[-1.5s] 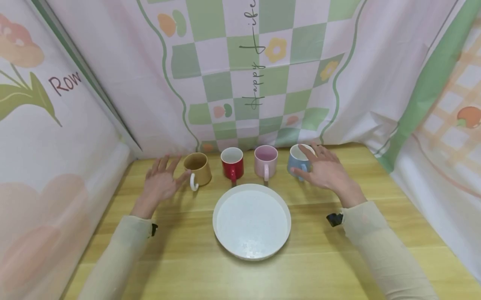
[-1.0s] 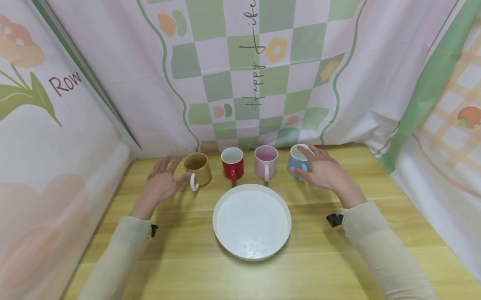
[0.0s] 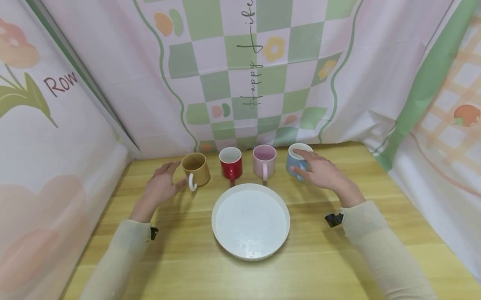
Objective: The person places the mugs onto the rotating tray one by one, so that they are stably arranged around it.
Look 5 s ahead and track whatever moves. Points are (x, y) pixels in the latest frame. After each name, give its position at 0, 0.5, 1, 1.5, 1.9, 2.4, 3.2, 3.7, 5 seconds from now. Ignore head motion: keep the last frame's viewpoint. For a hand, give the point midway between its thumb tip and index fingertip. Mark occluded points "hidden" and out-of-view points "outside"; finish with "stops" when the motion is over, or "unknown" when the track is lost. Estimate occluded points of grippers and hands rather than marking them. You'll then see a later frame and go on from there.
left hand: (193, 170) (194, 170) (196, 172) (199, 176) (200, 178) (203, 179) (206, 184) (208, 187) (211, 193)
right hand: (303, 159) (302, 159) (300, 160) (301, 161) (300, 162) (298, 164) (296, 165) stops

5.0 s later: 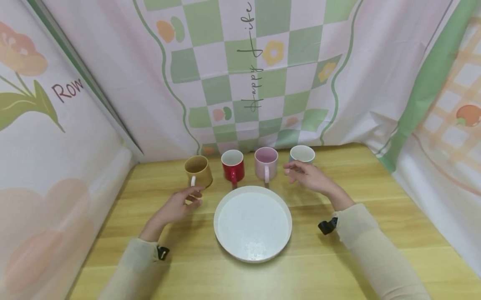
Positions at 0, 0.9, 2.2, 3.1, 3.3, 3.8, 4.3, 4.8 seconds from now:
left hand: (213, 195) (217, 200) (221, 204) (226, 206) stops
right hand: (294, 169) (293, 169) (289, 171) (286, 172) (286, 173) (283, 173) (280, 173) (278, 174)

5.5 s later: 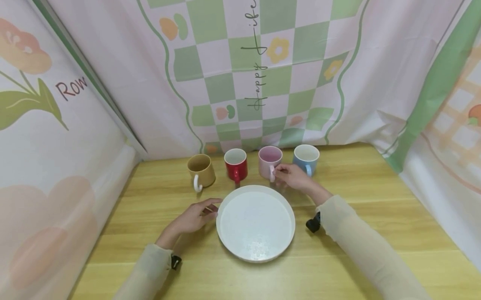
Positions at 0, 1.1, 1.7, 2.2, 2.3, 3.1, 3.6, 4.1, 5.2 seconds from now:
pink mug: (271, 162) (273, 161) (272, 161) (273, 161) (273, 161) (273, 162) (272, 162) (270, 164) (262, 171)
right hand: (283, 174) (288, 171) (288, 172) (288, 171) (288, 171) (291, 172) (292, 173) (292, 175) (288, 184)

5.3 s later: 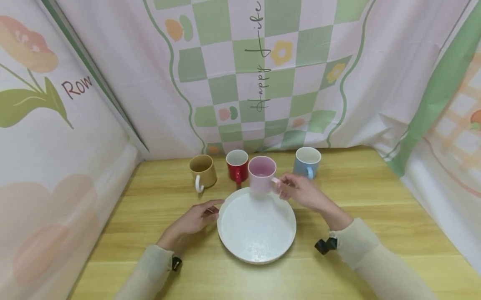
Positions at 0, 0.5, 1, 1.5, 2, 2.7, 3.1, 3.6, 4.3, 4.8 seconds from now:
pink mug: (262, 174) (254, 183) (248, 190) (244, 193) (240, 198) (239, 199) stops
right hand: (288, 187) (280, 194) (276, 201) (272, 203) (268, 207) (266, 208) (267, 209) (265, 205) (264, 199) (264, 195)

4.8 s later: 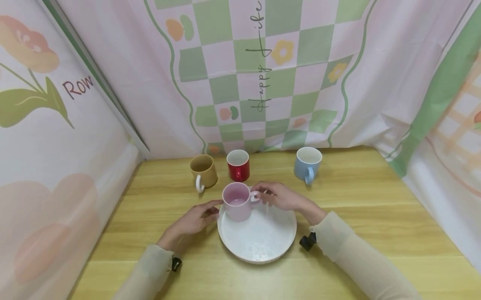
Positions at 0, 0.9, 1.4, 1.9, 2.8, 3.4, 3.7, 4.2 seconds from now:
right hand: (265, 195) (268, 189) (273, 184) (278, 181) (288, 178) (292, 179) (294, 178) (299, 176)

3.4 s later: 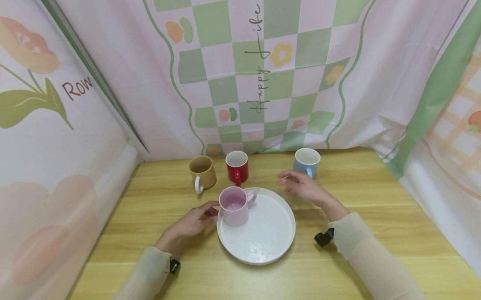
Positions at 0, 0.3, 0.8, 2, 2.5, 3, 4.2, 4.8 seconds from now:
right hand: (290, 179) (293, 178) (298, 176) (312, 170) (320, 168) (325, 167) (318, 173) (315, 175)

